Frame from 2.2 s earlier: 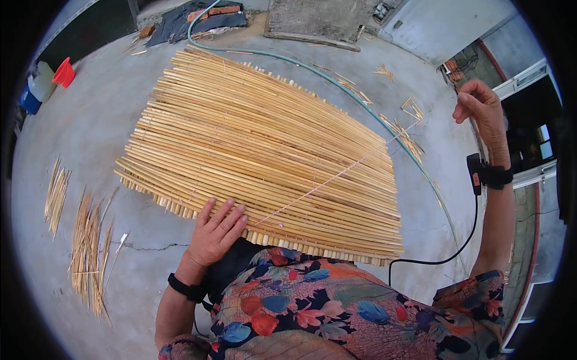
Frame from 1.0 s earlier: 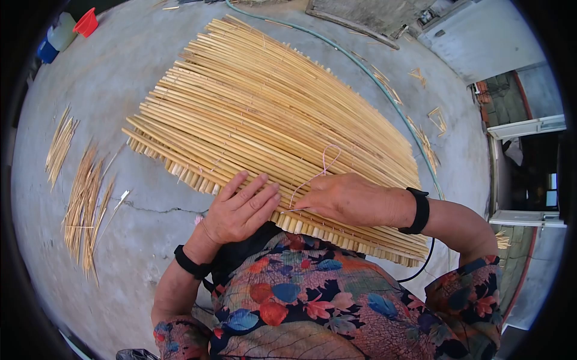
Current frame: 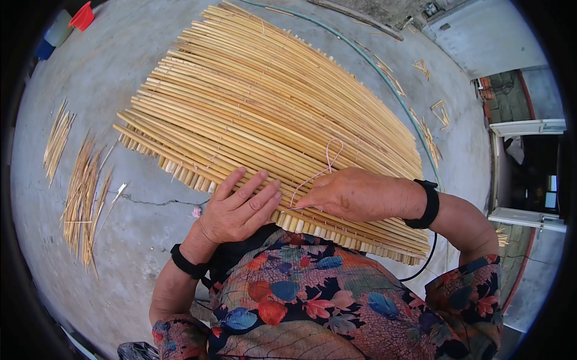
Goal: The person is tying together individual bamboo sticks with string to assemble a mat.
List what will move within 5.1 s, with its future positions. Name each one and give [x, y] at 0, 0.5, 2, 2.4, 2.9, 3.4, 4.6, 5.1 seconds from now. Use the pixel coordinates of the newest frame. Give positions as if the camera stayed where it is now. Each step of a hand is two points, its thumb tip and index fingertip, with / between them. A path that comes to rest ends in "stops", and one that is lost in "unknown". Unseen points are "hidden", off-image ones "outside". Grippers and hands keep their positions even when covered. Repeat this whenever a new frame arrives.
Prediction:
bamboo stick mat: [272, 131] [270, 137] [372, 219] [371, 220] [376, 214] [366, 223] [380, 142] [382, 147]
pink string with needle: [326, 167] [305, 194] hidden hidden [420, 182] [417, 192] hidden hidden
left hand: [268, 213]/[275, 194] [278, 215]/[285, 190] [378, 213]/[375, 176] [375, 215]/[377, 183] [386, 206]/[382, 172] [376, 219]/[373, 189] [426, 153]/[410, 113] [425, 162]/[414, 125]
right hand: [320, 208]/[298, 205] [333, 203]/[333, 195] [433, 193]/[419, 188] [422, 206]/[416, 200] [440, 198]/[433, 189] [442, 192]/[427, 189] [446, 142]/[438, 133] [443, 153]/[440, 146]

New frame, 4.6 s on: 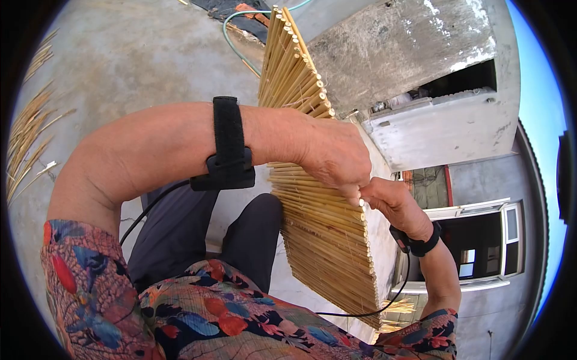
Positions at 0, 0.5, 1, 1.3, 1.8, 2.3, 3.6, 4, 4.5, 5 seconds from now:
bamboo stick mat: [316, 193] [315, 198] [315, 230] [312, 232] [328, 206] [281, 179] [245, 161] [239, 157] [250, 147] [250, 147]
pink string with needle: hidden hidden hidden hidden hidden hidden [240, 168] [287, 156] [266, 167] [264, 158]
left hand: [350, 204]/[341, 177] [347, 211]/[342, 186] [321, 219]/[319, 203] [319, 223]/[316, 207] [335, 204]/[330, 188] [301, 158]/[290, 149] [244, 138]/[237, 132] [244, 138]/[238, 131] [247, 127]/[242, 122] [244, 133]/[243, 127]
right hand: [365, 201]/[359, 194] [361, 208]/[359, 204] [346, 215]/[343, 195] [336, 220]/[335, 187] [362, 201]/[359, 176] [309, 168]/[297, 181] [228, 195]/[228, 203] [299, 167]/[297, 168] [269, 193]/[262, 200] [272, 185]/[269, 182]

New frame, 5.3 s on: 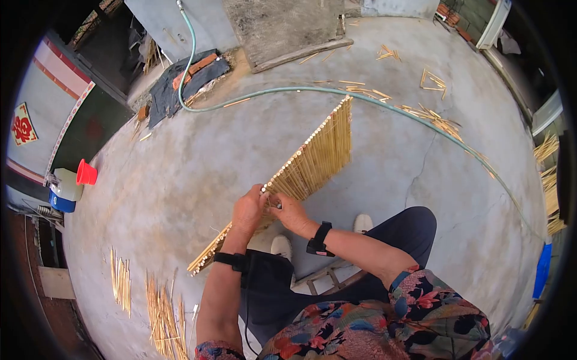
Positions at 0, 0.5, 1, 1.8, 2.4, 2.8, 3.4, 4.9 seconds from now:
bamboo stick mat: [283, 184] [296, 176] [289, 181] [285, 191] [283, 192] [283, 191] [281, 192] [286, 182]
pink string with needle: [271, 202] hidden hidden [339, 190] [348, 170] [342, 153] [317, 193] [266, 202]
left hand: [267, 193]/[261, 187] [265, 191]/[261, 186] [262, 189]/[256, 185] [261, 196]/[253, 195] [261, 196]/[254, 193] [261, 197]/[254, 195] [261, 198]/[254, 195] [258, 204]/[253, 201]
right hand: [265, 207]/[272, 198] [288, 178]/[282, 189] [270, 204]/[273, 212] [406, 190]/[406, 189] [429, 151]/[429, 151] [422, 116]/[420, 115] [330, 164]/[332, 128] [282, 206]/[271, 198]

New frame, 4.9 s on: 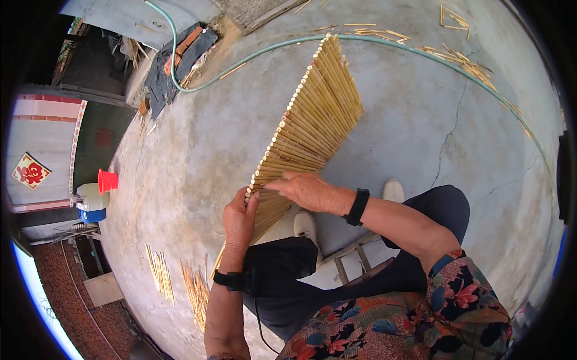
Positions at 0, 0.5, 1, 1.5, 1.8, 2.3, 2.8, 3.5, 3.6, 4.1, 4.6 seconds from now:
bamboo stick mat: [287, 160] [286, 158] [301, 199] [297, 201] [296, 201] [295, 200] [292, 201] [290, 202] [290, 203] [295, 202] [290, 182]
pink string with needle: [261, 191] [262, 192] hidden hidden hidden hidden hidden hidden hidden hidden [289, 206]
left hand: [255, 193]/[250, 189] [255, 195]/[250, 188] [292, 238]/[281, 218] [286, 241]/[279, 219] [285, 240]/[275, 217] [284, 240]/[274, 218] [286, 243]/[274, 220] [285, 244]/[274, 221] [286, 245]/[276, 223] [287, 243]/[279, 223] [278, 202]/[263, 201]
right hand: [281, 193]/[268, 185] [279, 191]/[270, 187] [318, 236]/[311, 231] [317, 239]/[315, 239] [319, 235]/[313, 237] [312, 236]/[308, 233] [311, 237]/[309, 233] [304, 236]/[300, 236] [310, 241]/[303, 236] [309, 238]/[304, 234] [289, 192]/[288, 194]

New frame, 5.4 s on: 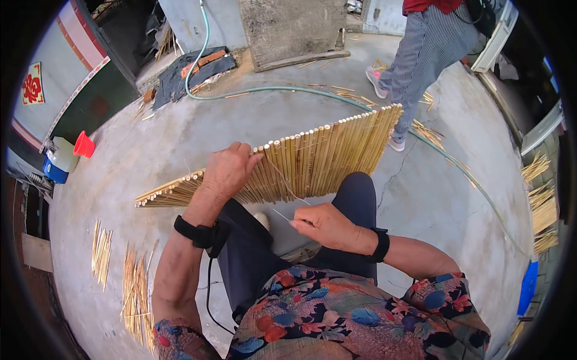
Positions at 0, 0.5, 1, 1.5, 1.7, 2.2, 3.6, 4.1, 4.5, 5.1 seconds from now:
bamboo stick mat: [284, 169] [307, 150] [302, 204] [297, 198] [287, 197] [266, 198] [266, 206] [296, 194] [298, 194] [292, 196]
pink string with needle: [290, 191] [324, 209] hidden hidden hidden hidden hidden hidden hidden hidden
left hand: [260, 155]/[244, 156] [252, 161]/[234, 154] [260, 279]/[262, 263] [262, 279]/[263, 266] [262, 277]/[262, 265] [268, 277]/[272, 263] [257, 295]/[267, 277] [264, 286]/[281, 276] stops
right hand: [293, 221]/[306, 221] [350, 210]/[340, 200] [427, 216]/[413, 211] [409, 211]/[403, 207] [405, 212]/[401, 205] [346, 157]/[345, 134] [320, 143]/[323, 125] [299, 146]/[299, 134] [279, 152]/[287, 130] [281, 151]/[287, 130]

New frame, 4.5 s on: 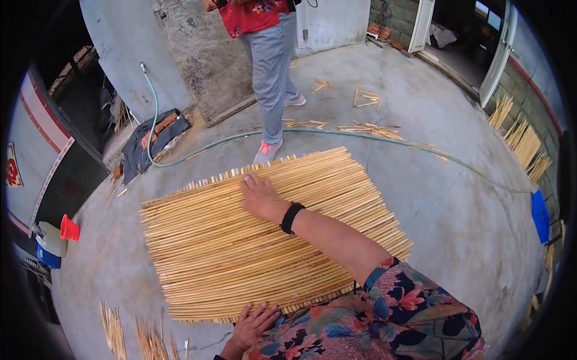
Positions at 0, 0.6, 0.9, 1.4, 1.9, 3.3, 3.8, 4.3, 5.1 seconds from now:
bamboo stick mat: [269, 236] [263, 240] [261, 241] [254, 243] [246, 247] [267, 239] [258, 243] [264, 237] [269, 237]
left hand: [268, 325]/[279, 311] [268, 324]/[277, 309] [269, 325]/[278, 309] [269, 324]/[277, 308] [270, 325]/[278, 309] [268, 321]/[275, 307] [267, 322]/[275, 308] [248, 297]/[231, 277] [231, 233]/[216, 211]
right hand: [240, 204]/[243, 181] [242, 202]/[242, 181] [242, 204]/[240, 182] [243, 202]/[241, 178] [248, 236]/[236, 213] [367, 265]/[372, 236] [338, 294]/[322, 271] [340, 290]/[327, 273] [371, 199]/[366, 199]

